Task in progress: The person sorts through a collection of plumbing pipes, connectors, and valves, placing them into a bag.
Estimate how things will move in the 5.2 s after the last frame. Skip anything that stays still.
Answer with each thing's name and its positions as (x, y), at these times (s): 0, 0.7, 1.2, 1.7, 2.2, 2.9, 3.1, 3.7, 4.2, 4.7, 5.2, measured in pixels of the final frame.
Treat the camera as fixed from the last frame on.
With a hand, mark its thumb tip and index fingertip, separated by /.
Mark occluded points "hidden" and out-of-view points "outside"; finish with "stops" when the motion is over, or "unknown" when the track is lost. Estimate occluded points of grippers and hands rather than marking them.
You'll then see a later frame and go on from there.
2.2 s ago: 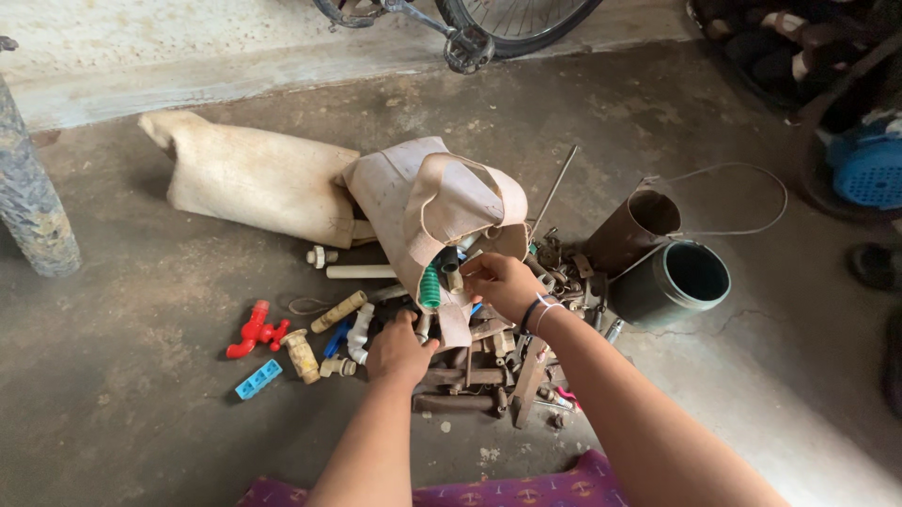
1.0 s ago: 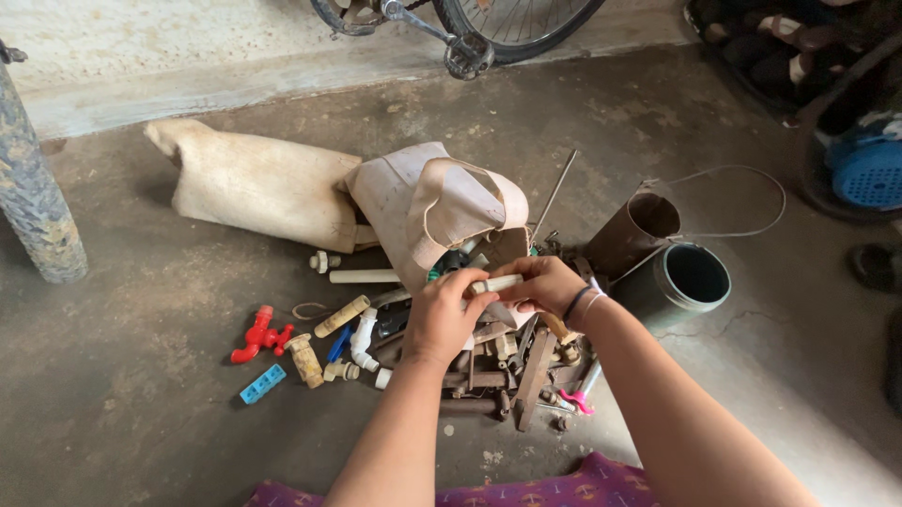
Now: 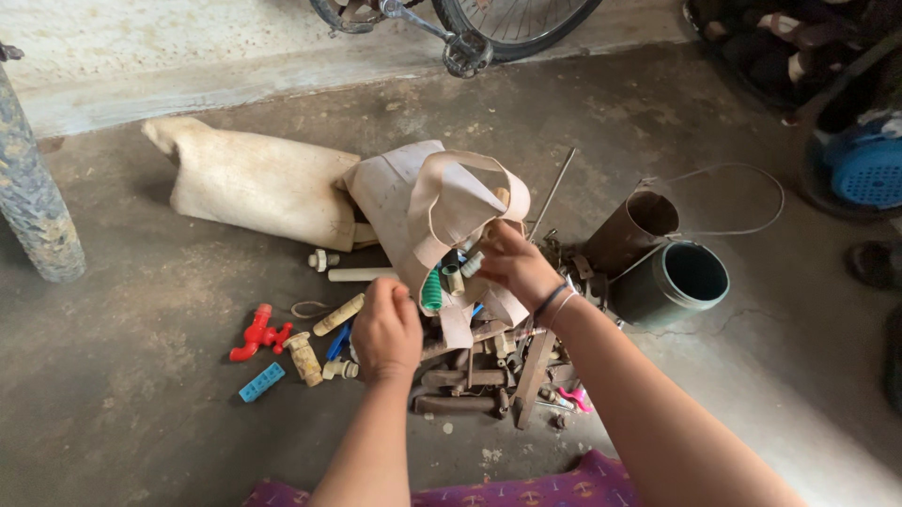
white plastic coupling: (388, 374) (395, 370) (447, 346) (462, 346) (466, 331) (480, 319) (484, 326) (487, 302) hidden hidden hidden
left hand: (401, 288)/(400, 291) (410, 375)/(389, 358) (433, 342)/(447, 340) (457, 347)/(458, 347) (461, 331)/(468, 335) (470, 319)/(472, 322) (473, 320)/(476, 315) (463, 318)/(468, 321) (360, 339)/(350, 338) (363, 366)/(331, 339) (364, 359)/(335, 361)
right hand: (486, 258)/(482, 221) (478, 277)/(464, 266) (464, 314)/(462, 320) (470, 344)/(472, 335) (480, 337)/(470, 315) (489, 321)/(484, 304) (486, 304)/(484, 317) (494, 294)/(489, 296) (491, 243)/(485, 233) (467, 274)/(461, 268) (465, 287)/(459, 281)

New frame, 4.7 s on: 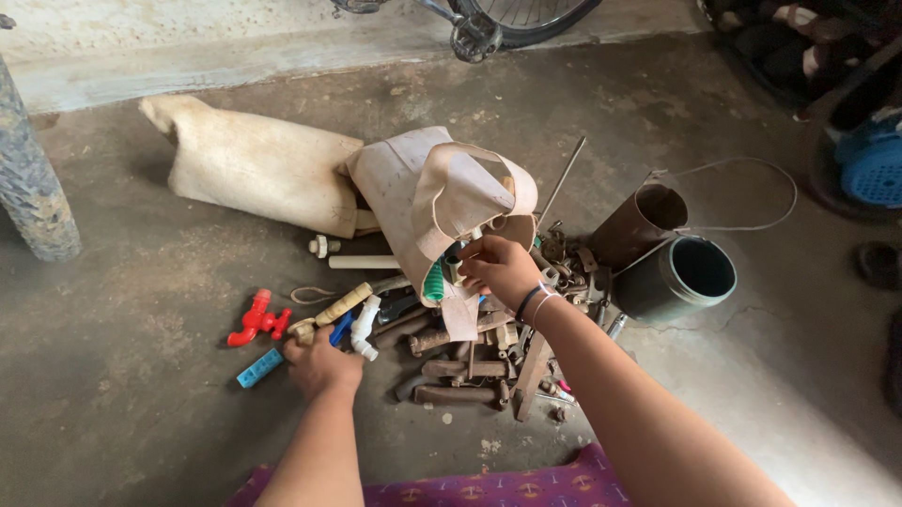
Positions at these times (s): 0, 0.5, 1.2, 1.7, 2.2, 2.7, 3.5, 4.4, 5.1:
stained beige flanged connector: (303, 335) (312, 346) (354, 333) (398, 319) (420, 329) (467, 325) (506, 238) hidden hidden
small cream threaded fitting: hidden hidden (371, 350) (418, 318) (461, 324) hidden hidden hidden hidden
white tap with blue handle: (361, 328) (361, 328) (361, 328) (361, 328) (361, 328) (361, 328) (400, 316) (385, 331) (464, 331)
left hand: (360, 354)/(328, 326) (361, 347)/(332, 348) (346, 334)/(356, 337) (389, 321)/(407, 313) (431, 336)/(431, 327) (456, 337)/(465, 328) (396, 310)/(406, 319) (367, 326)/(360, 319) (432, 307)/(434, 320)
right hand: (468, 263)/(462, 257) (465, 276)/(460, 271) (463, 283)/(459, 277) (440, 311)/(445, 311) (457, 311)/(452, 315) (489, 235)/(485, 224) (513, 222)/(498, 228) (474, 275)/(465, 235) (443, 277)/(453, 288)

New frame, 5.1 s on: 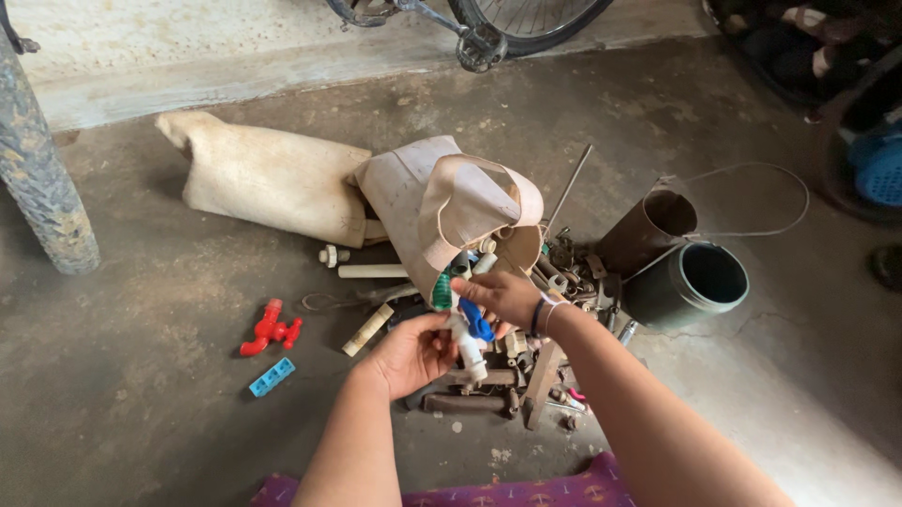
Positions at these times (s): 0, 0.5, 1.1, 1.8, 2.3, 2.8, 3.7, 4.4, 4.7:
white tap with blue handle: (469, 335) (476, 310) (472, 324) (491, 281) (475, 283) (466, 262) (470, 262) (482, 271) (471, 255)
left hand: (442, 314)/(443, 326) (457, 284)/(477, 303) (475, 296)/(483, 311) (481, 238)/(474, 274) (458, 223)/(467, 255) (441, 220)/(451, 240) (452, 231)/(456, 259) (456, 266)/(450, 271) (456, 300)/(428, 261)
right hand: (452, 284)/(462, 294) (476, 273)/(494, 296) (457, 293)/(481, 288) (499, 234)/(492, 273) (471, 291)/(489, 270) (472, 257)/(472, 298) (469, 260)/(478, 296) (511, 246)/(498, 282) (503, 238)/(480, 261)

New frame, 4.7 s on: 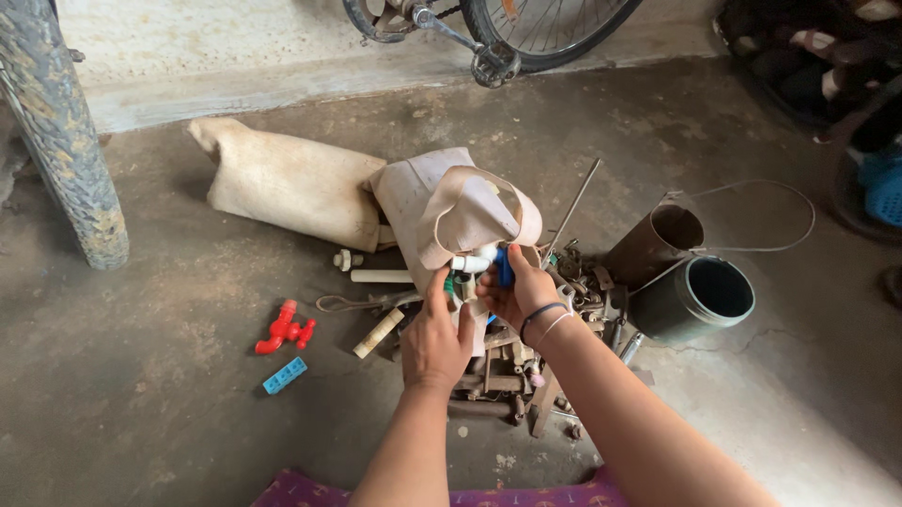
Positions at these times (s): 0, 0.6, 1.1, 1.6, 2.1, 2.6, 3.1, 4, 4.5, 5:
stained beige threaded pipe: (379, 332) (392, 317) (392, 331) (430, 329) (476, 338) (478, 335) (492, 291) (519, 256) hidden hidden
light blue plastic block: (285, 375) (285, 375) (285, 375) (285, 375) (285, 375) (285, 375) (285, 375) (285, 375) (334, 341) (331, 334)
left hand: (468, 305)/(441, 267) (391, 312)/(380, 318) (413, 369)/(394, 360) (416, 312)/(409, 336) (462, 326)/(464, 345) (460, 318)/(459, 354) (406, 324)/(416, 345) (348, 357)/(307, 330) (340, 351)/(325, 311) (334, 363)/(324, 319)
right hand: (515, 246)/(492, 269) (486, 263)/(508, 239) (476, 295)/(497, 236) (461, 308)/(476, 298) (471, 354)/(482, 358) (475, 351)/(486, 348) (503, 286)/(501, 305) (529, 254)/(518, 256) (510, 251)/(511, 244) (489, 273)/(504, 248)

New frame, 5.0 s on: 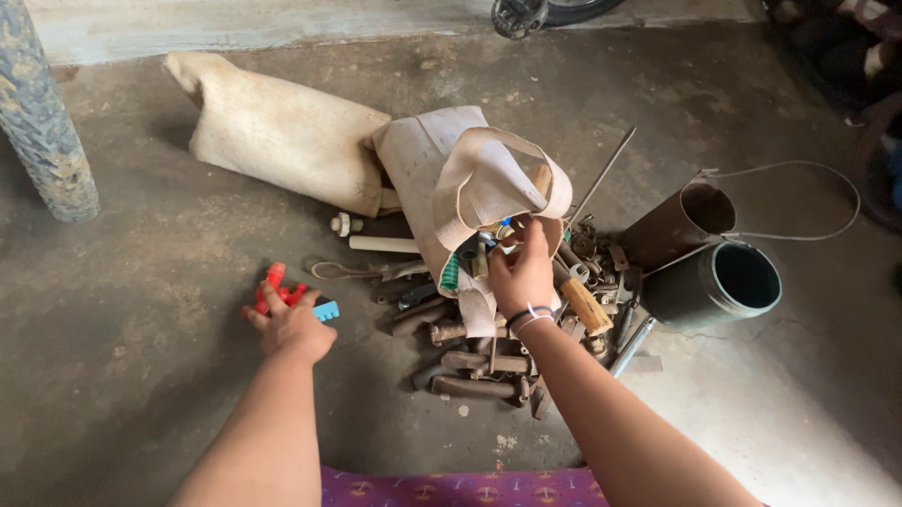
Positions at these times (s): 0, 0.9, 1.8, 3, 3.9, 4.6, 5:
red plastic tap: (276, 294) (334, 299) (447, 330) (516, 306) (499, 302) (500, 295) (512, 281)
light blue plastic block: (324, 311) (366, 330) (434, 296) (489, 297) hidden hidden (486, 269)
left hand: (326, 338)/(316, 291) (361, 338)/(364, 321) (440, 283)/(437, 296) (503, 264)/(498, 278) (475, 256)/(486, 280) (492, 247)/(489, 262) (514, 246)/(491, 257)
right hand: (497, 251)/(515, 225) (484, 281)/(486, 254) (478, 327)/(470, 298) (537, 263)/(536, 290) (514, 272)/(527, 282) (509, 290)/(529, 287) (541, 255)/(554, 251)

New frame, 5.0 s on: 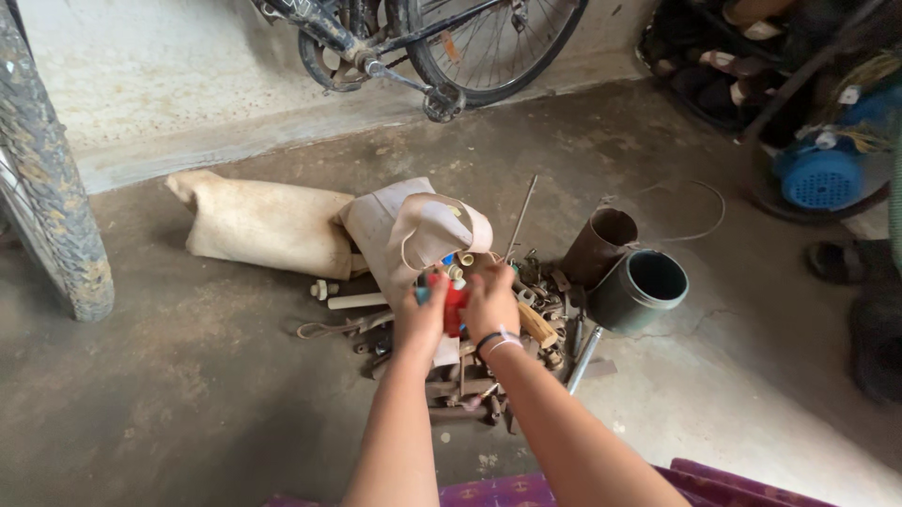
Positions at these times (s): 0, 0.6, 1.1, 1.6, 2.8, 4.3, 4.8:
red plastic tap: (451, 303) (437, 278) (474, 290) (476, 325) (425, 302) (434, 315) (424, 284)
light blue plastic block: (421, 293) (434, 316) (441, 310) (453, 311) hidden hidden hidden
left hand: (446, 274)/(434, 288) (422, 305)/(437, 317) (451, 314)/(452, 319) (455, 296)/(448, 321) (404, 294)/(388, 299) (416, 290)/(445, 327) (430, 291)/(431, 283)
right hand: (475, 280)/(488, 275) (452, 282)/(450, 272) (502, 277)/(489, 283) (468, 281)/(469, 302) (433, 266)/(446, 274) (445, 281)/(447, 286) (443, 287)/(441, 276)

